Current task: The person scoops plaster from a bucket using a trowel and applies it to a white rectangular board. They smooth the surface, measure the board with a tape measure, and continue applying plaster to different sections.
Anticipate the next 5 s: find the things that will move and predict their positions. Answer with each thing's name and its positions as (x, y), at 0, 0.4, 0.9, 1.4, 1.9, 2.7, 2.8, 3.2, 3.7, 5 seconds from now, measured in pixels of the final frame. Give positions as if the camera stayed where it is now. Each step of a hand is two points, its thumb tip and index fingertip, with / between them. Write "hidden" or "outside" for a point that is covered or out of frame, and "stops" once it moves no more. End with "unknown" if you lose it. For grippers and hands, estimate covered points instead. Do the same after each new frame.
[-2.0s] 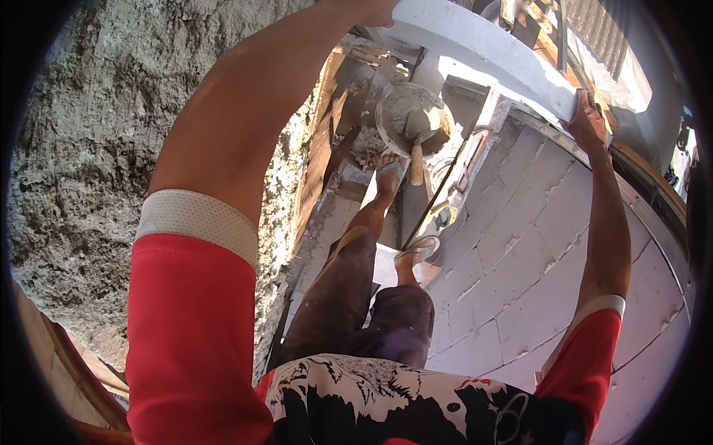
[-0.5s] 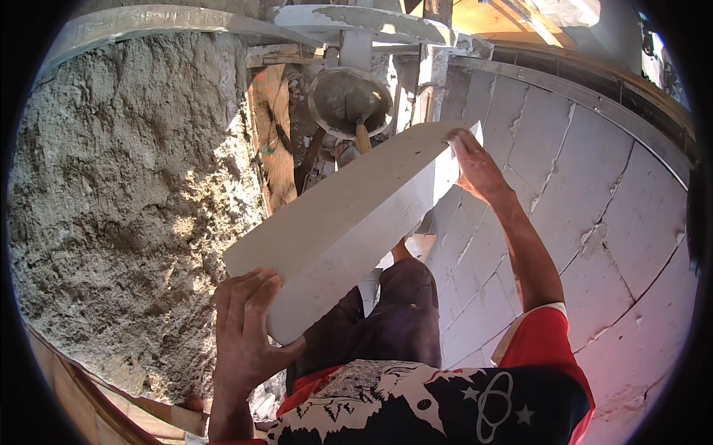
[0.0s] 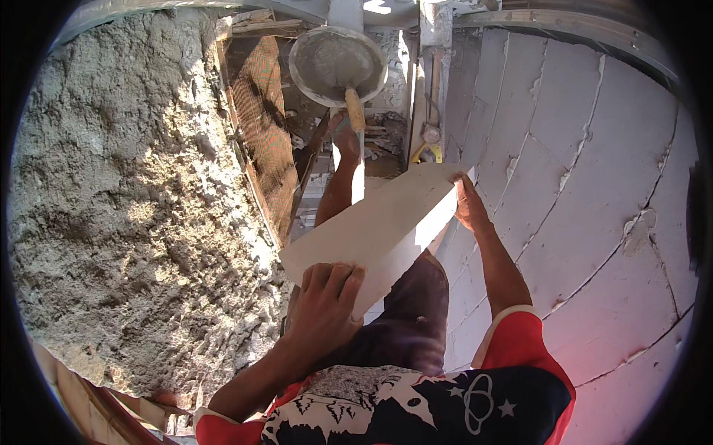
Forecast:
white rectangular block: (377, 236) (382, 213) (361, 211) (353, 208) (359, 194) (362, 196) (359, 196) (363, 201) (368, 200) outside
wooden-handled trowel: (351, 95) (351, 95) (345, 86) (357, 83) (349, 53) outside (349, 9) (355, 83) stops
left hand: (352, 311)/(358, 271) (364, 285)/(367, 247) (367, 291)/(369, 251) (367, 282)/(370, 252) (367, 271)/(372, 247) (371, 272)/(374, 246) (371, 271)/(373, 248) (361, 278)/(367, 243) (330, 270)/(333, 227) outside
right hand: (454, 177)/(448, 173) (454, 179)/(454, 162) (344, 107)/(360, 100) (367, 103)/(369, 86) (385, 73)/(386, 64) (351, 16)/(359, 2) (364, 34)/(371, 22) (417, 127)/(419, 115) (435, 193)/(439, 166) unknown

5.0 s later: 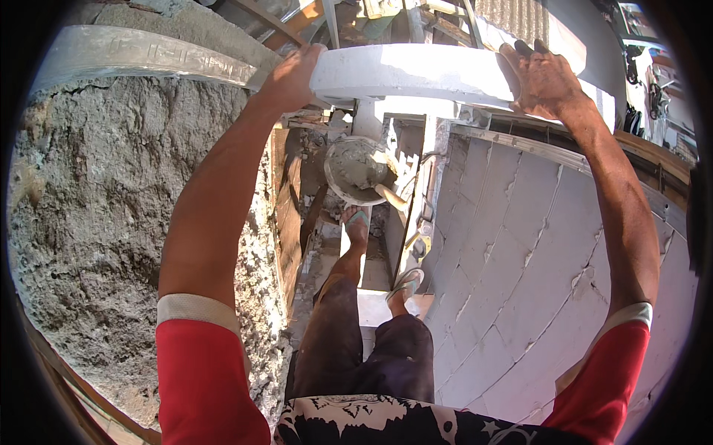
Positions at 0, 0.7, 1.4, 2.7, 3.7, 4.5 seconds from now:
white rectangular block: (414, 73) (396, 76) (400, 91) (399, 97) (403, 98) (418, 99)
left hand: (313, 87)/(322, 51) (324, 68)/(324, 49) (335, 75)/(340, 61) (335, 76)/(347, 51) (372, 87)/(391, 55) (398, 83)/(418, 59)
right hand: (520, 101)/(509, 47) (474, 104)/(475, 70) (473, 116)/(475, 87) (470, 115)/(474, 89) (442, 233)/(449, 227) (429, 181)/(435, 180)

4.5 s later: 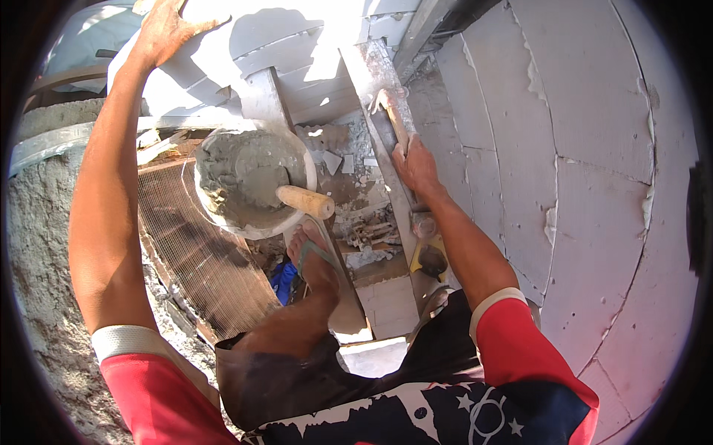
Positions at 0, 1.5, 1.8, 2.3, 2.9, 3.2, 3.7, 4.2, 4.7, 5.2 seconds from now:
white rectangular block: (262, 22) (252, 13) (202, 28) (205, 27) (207, 28) (219, 21) (234, 15) (235, 12) (242, 1) (253, 3)
claw hammer: (396, 122) outside outside outside outside outside outside outside outside outside
left hand: (204, 21)/outside (211, 37)/(203, 25) (153, 74)/(154, 35) (161, 68)/(150, 36) (154, 73)/(149, 39) (154, 74)/(153, 34) (157, 72)/(147, 33) (158, 74)/(148, 34) (213, 37)/outside (219, 50)/(215, 7)
right hand: (396, 149)/(408, 145) outside outside outside outside outside outside outside outside/(392, 6) (402, 32)/(427, 50)

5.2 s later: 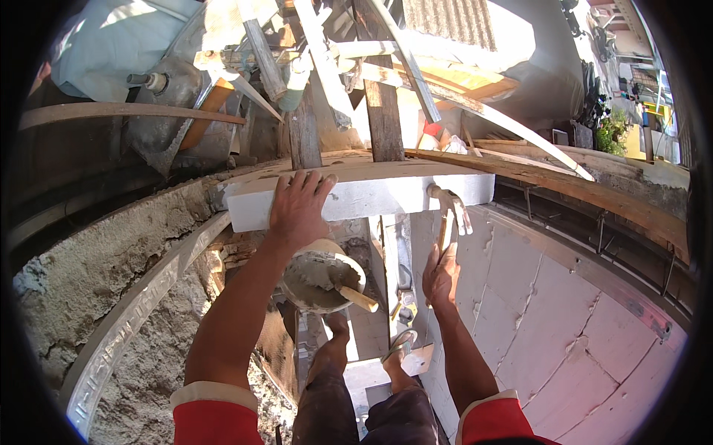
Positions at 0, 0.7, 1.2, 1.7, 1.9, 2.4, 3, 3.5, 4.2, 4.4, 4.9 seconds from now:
white rectangular block: (362, 196) (360, 199) (356, 193) (342, 194) (340, 194) (342, 194) (340, 186) (344, 189) (353, 190) (359, 189) (364, 188)
claw hammer: (448, 228) (436, 228) (422, 229) (390, 228) (382, 229) (376, 233) (375, 225) (376, 224) (366, 227) stops
left hand: (333, 222)/(329, 178) (330, 227)/(327, 182) (335, 221)/(328, 166) (301, 219)/(294, 178) (310, 223)/(295, 177) (299, 220)/(295, 178) (272, 207)/(295, 173) (298, 201)/(299, 170) (294, 215)/(296, 177) (289, 214)/(295, 175) (285, 214)/(292, 174)
right hand: (434, 245)/(441, 249) (429, 249)/(432, 246) (408, 253)/(414, 248) (386, 253)/(393, 242) (384, 253)/(391, 240) (378, 256)/(387, 238) (375, 241)/(384, 234) (375, 244)/(386, 234) (369, 248)/(374, 238) stops

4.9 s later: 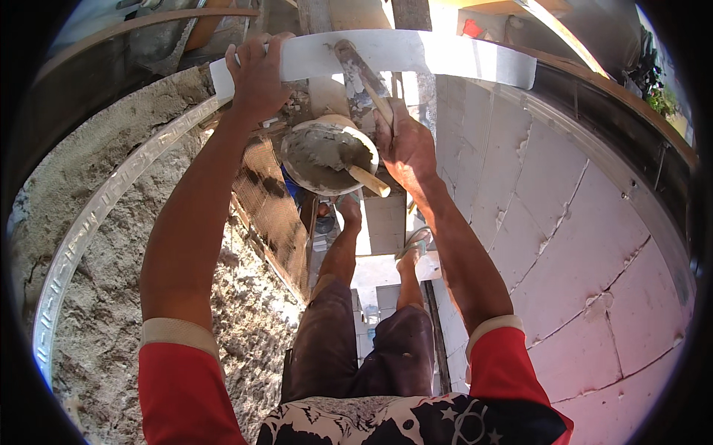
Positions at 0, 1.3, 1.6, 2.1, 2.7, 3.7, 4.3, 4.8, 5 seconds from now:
white rectangular block: (379, 52) (344, 47) stops
claw hammer: (370, 89) (443, 55) stops
tape measure: (423, 189) (423, 189) (427, 182) (423, 221) (404, 241) (327, 93) (295, 71) (282, 75) (281, 76)
left hand: (284, 80)/(290, 35) (336, 197)/(301, 182) (416, 249)/(407, 233) (413, 236)/(405, 223) (412, 234)/(407, 222) (355, 213)/(361, 199) (356, 202)/(362, 193) (357, 197)/(365, 189) (358, 196)/(365, 188)
right hand: (380, 120)/(386, 107) (453, 148)/(461, 136) (427, 191)/(431, 172) (431, 213)/(440, 193) (405, 249)/(404, 215) (335, 105)/(330, 69) (304, 84)/(291, 57) (290, 89)/(280, 62) (293, 85)/(280, 60)

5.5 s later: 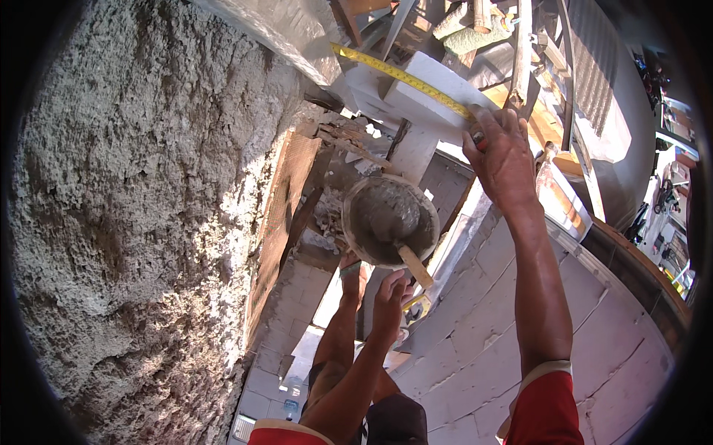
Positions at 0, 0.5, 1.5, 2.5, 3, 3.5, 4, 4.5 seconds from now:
tape measure: (479, 128) (480, 129) (481, 129) (490, 120) (494, 121) (509, 203) (420, 340) (392, 331)
left hand: (401, 280)/(403, 273) (399, 283)/(401, 274) (400, 284)/(402, 275) (408, 285)/(409, 274) (415, 286)/(414, 276) (411, 293)/(410, 283) (408, 321)/(419, 323) (380, 325)/(386, 316)
right hand: (471, 137)/(475, 108) (472, 137)/(475, 107) (469, 135)/(479, 105) (480, 129)/(487, 106) (489, 127)/(487, 103) (485, 201)/(508, 174) (429, 336)/(425, 326) (422, 329)/(420, 328)

